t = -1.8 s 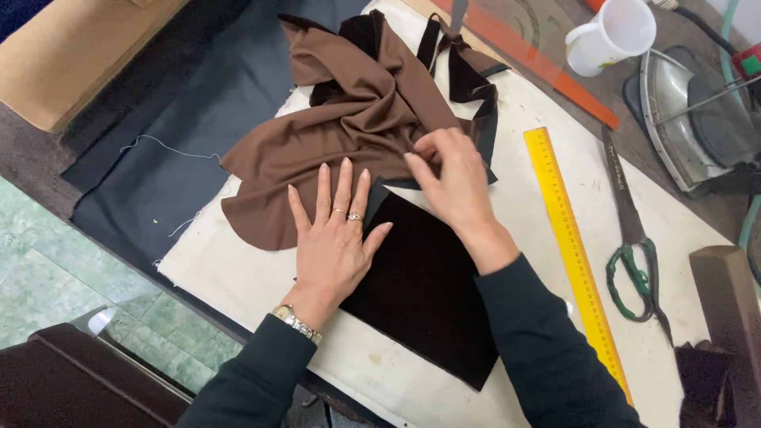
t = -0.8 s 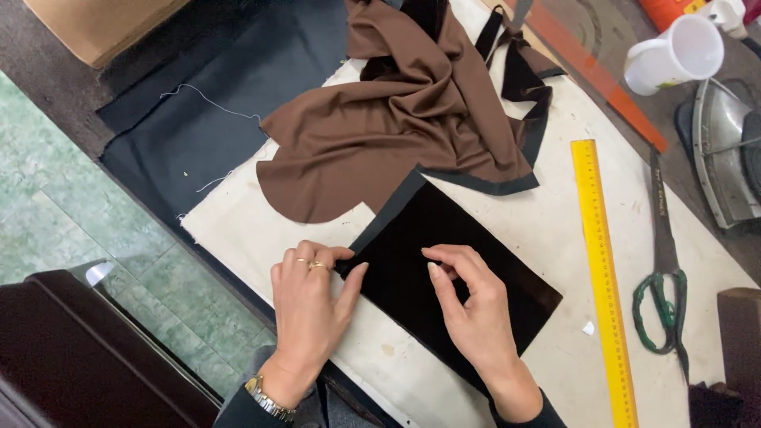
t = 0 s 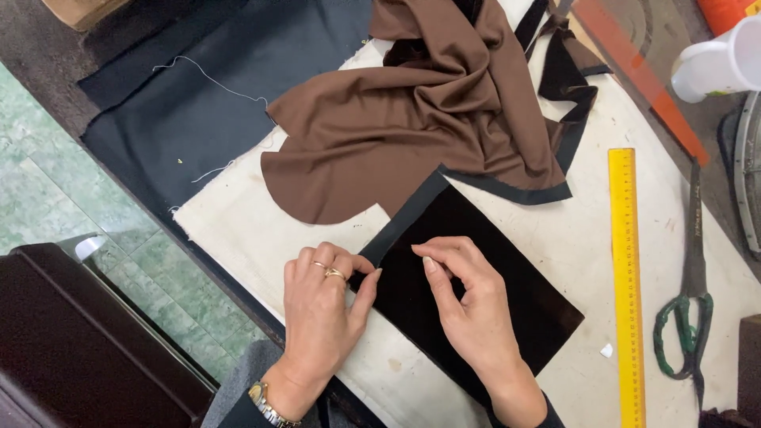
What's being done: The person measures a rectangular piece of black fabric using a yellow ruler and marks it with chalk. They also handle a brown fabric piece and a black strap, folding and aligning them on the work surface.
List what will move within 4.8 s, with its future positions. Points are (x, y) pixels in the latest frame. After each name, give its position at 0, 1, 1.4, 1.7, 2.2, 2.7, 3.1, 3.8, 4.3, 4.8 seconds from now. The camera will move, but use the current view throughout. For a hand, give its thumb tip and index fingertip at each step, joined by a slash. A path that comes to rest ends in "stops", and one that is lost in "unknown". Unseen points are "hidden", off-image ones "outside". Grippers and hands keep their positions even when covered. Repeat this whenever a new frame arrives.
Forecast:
rectangular black fabric piece: (464, 279) (464, 281) (466, 281) (457, 295) stops
left hand: (378, 272)/(369, 270) (383, 250)/(375, 251) (379, 262)/(364, 257) (365, 273)/(351, 260) (369, 280)/(352, 275) (368, 277)/(353, 278) (366, 275)/(354, 282) (349, 276)/(343, 275) (341, 288)/(340, 284) (334, 286)/(342, 277)
right hand: (429, 263)/(411, 250) (422, 261)/(405, 252) (429, 257)/(412, 251) (445, 232)/(432, 232) (464, 193)/(459, 193) (452, 192)/(453, 193) (453, 189)/(458, 191) (483, 191)/(474, 180) (486, 296)/(463, 276) (425, 287)/(401, 265)

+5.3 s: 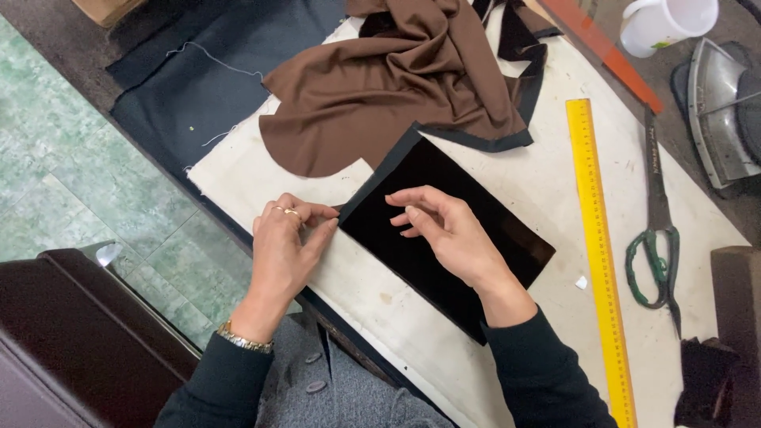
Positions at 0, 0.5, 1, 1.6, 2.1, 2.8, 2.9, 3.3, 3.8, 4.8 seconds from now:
left hand: (334, 223)/(334, 218) (424, 210)/(422, 162) (450, 219)/(454, 161) (454, 216)/(458, 158) (461, 259)/(472, 202) (440, 278)/(452, 229) (421, 272)/(432, 242) (360, 229)/(347, 221) (366, 231)/(348, 221) (373, 226)/(360, 197)
right hand: (410, 210)/(391, 197) (462, 225)/(473, 188) (456, 257)/(487, 217) (464, 299)/(490, 255) (456, 284)/(481, 240) (467, 285)/(493, 241) (468, 282)/(492, 238) (464, 276)/(487, 231) (448, 267)/(466, 221) (443, 261)/(464, 218)

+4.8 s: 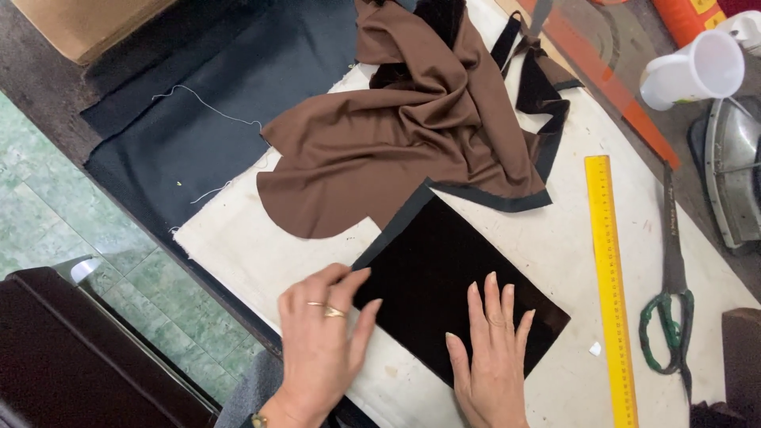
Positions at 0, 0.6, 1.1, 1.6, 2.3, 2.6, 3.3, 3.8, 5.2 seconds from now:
yellow ruler: (614, 303) (614, 303) (617, 315) (615, 323) (621, 331) (621, 331) (621, 331) (621, 331) (567, 326)
green-handled scissors: (673, 278) (673, 278) (673, 278) (673, 278) (673, 261) (670, 221) (667, 213) stops
small white chalk piece: (596, 348) (596, 348) (596, 348) (596, 348) (596, 348) (596, 348) (593, 340) (550, 373) (550, 373)
left hand: (378, 301)/(364, 268) (464, 315)/(465, 252) (412, 321)/(418, 274) (378, 343)/(388, 308) (383, 344)/(395, 315) (385, 345)/(397, 317) (387, 347)/(398, 320) (388, 347)/(400, 321) (468, 287)/(470, 247)
right hand: (451, 333)/(475, 287) (464, 344)/(489, 298) (637, 358)/(651, 347) (634, 361)/(643, 361) (674, 319)/(700, 299) (682, 277)/(699, 260) (594, 348)/(601, 343) (594, 368)/(595, 358) (598, 350)/(594, 361)

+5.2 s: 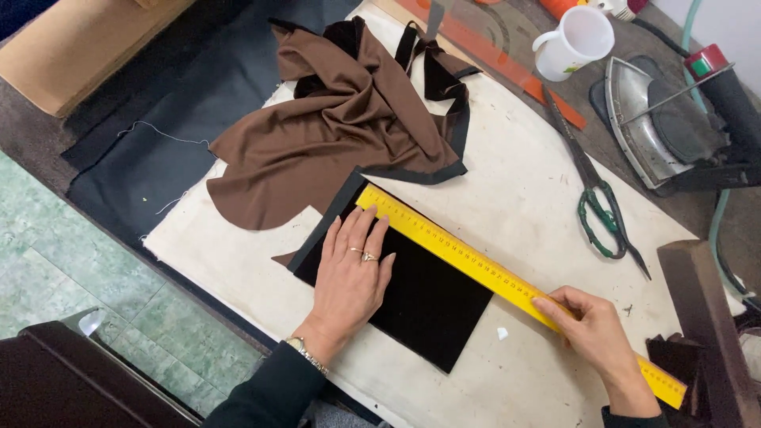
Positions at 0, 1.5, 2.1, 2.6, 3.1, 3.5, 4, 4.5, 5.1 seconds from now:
yellow ruler: (505, 285) (487, 278) (493, 279) (495, 278) (495, 277) (495, 278) (500, 272) (504, 273) (482, 268)
small white chalk piece: (502, 333) (502, 333) (502, 333) (502, 333) (502, 333) (502, 333) (502, 333) (511, 335) (437, 265)
left hand: (392, 256)/(386, 220) (401, 246)/(393, 206) (402, 247)/(394, 206) (402, 247)/(395, 206) (402, 246)/(395, 206) (402, 245)/(394, 206) (404, 243)/(397, 206) (412, 241)/(402, 206) (415, 246)/(398, 205)
right hand: (537, 303)/(538, 315) (522, 316)/(544, 294) (521, 314)/(545, 294) (520, 314)/(545, 296) (523, 312)/(545, 295) (524, 311)/(546, 294) (521, 324)/(527, 318) (509, 340)/(513, 330) (461, 234)/(452, 228)

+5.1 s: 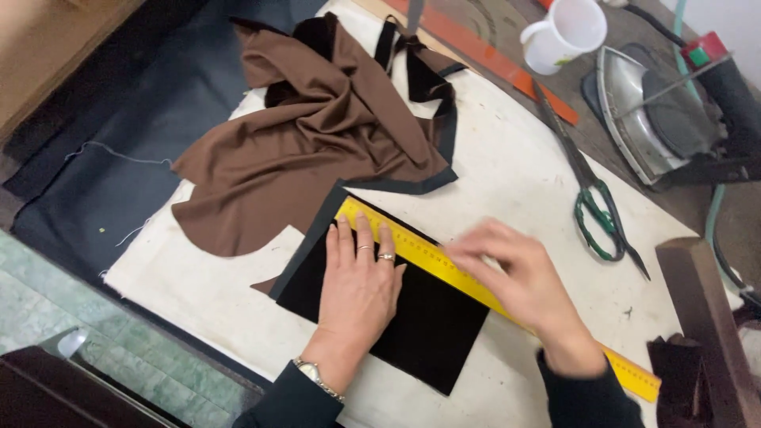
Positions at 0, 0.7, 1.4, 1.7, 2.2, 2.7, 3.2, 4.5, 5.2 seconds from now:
yellow ruler: (476, 287) (467, 281) (466, 283) (466, 284) (467, 285) (468, 285) (475, 285) (493, 304) (452, 394)
small white chalk piece: (428, 285) (326, 200) hidden hidden hidden hidden (550, 275) (556, 301) (511, 402)
left hand: (404, 268)/(383, 225) (382, 263)/(376, 226) (380, 267)/(374, 227) (382, 269)/(374, 228) (385, 272)/(375, 229) (384, 271)/(375, 229) (392, 266)/(377, 225) (346, 228)/(324, 225) (297, 312)/(286, 314)
right hand: (452, 261)/(442, 254) (327, 195)/(327, 194) (327, 208)/(329, 206) (330, 207)/(334, 203) (336, 195)/(344, 197) (356, 166)/(364, 172) (555, 272)/(556, 273) (565, 309)/(566, 313) (522, 410)/(521, 411)

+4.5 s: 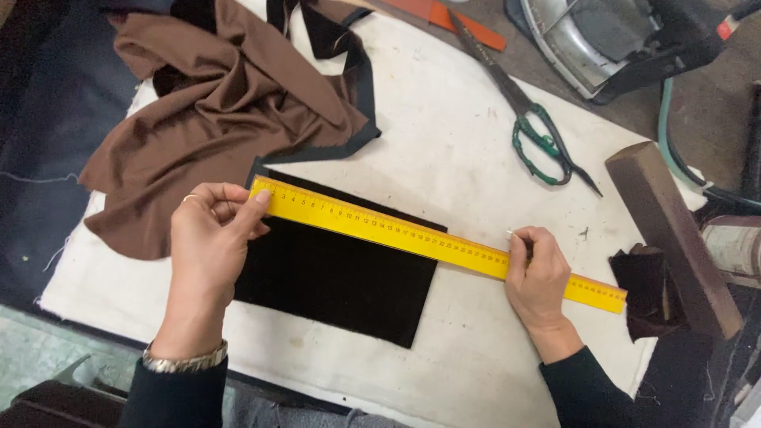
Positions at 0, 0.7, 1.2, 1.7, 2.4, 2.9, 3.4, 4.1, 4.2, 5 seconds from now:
yellow ruler: (438, 246) (412, 340) (409, 340) stops
small white chalk piece: (510, 232) (480, 338) (474, 337) (470, 338) (469, 336) (467, 335) (468, 333) (473, 331) stops
left hand: (268, 199)/(248, 201) (242, 292)/(233, 297) (230, 291)/(221, 294) (225, 289)/(219, 295) (222, 289)/(213, 297) (274, 332)/(264, 303) (282, 319)/(269, 293) (296, 322)/(273, 292) stops
right hand: (517, 237)/(519, 241) (487, 343)/(487, 343) (480, 343)/(480, 343) (476, 343)/(476, 342) (474, 340)/(473, 340) (472, 339)/(473, 338) (475, 336)/(475, 339) (479, 337)/(478, 337) stops

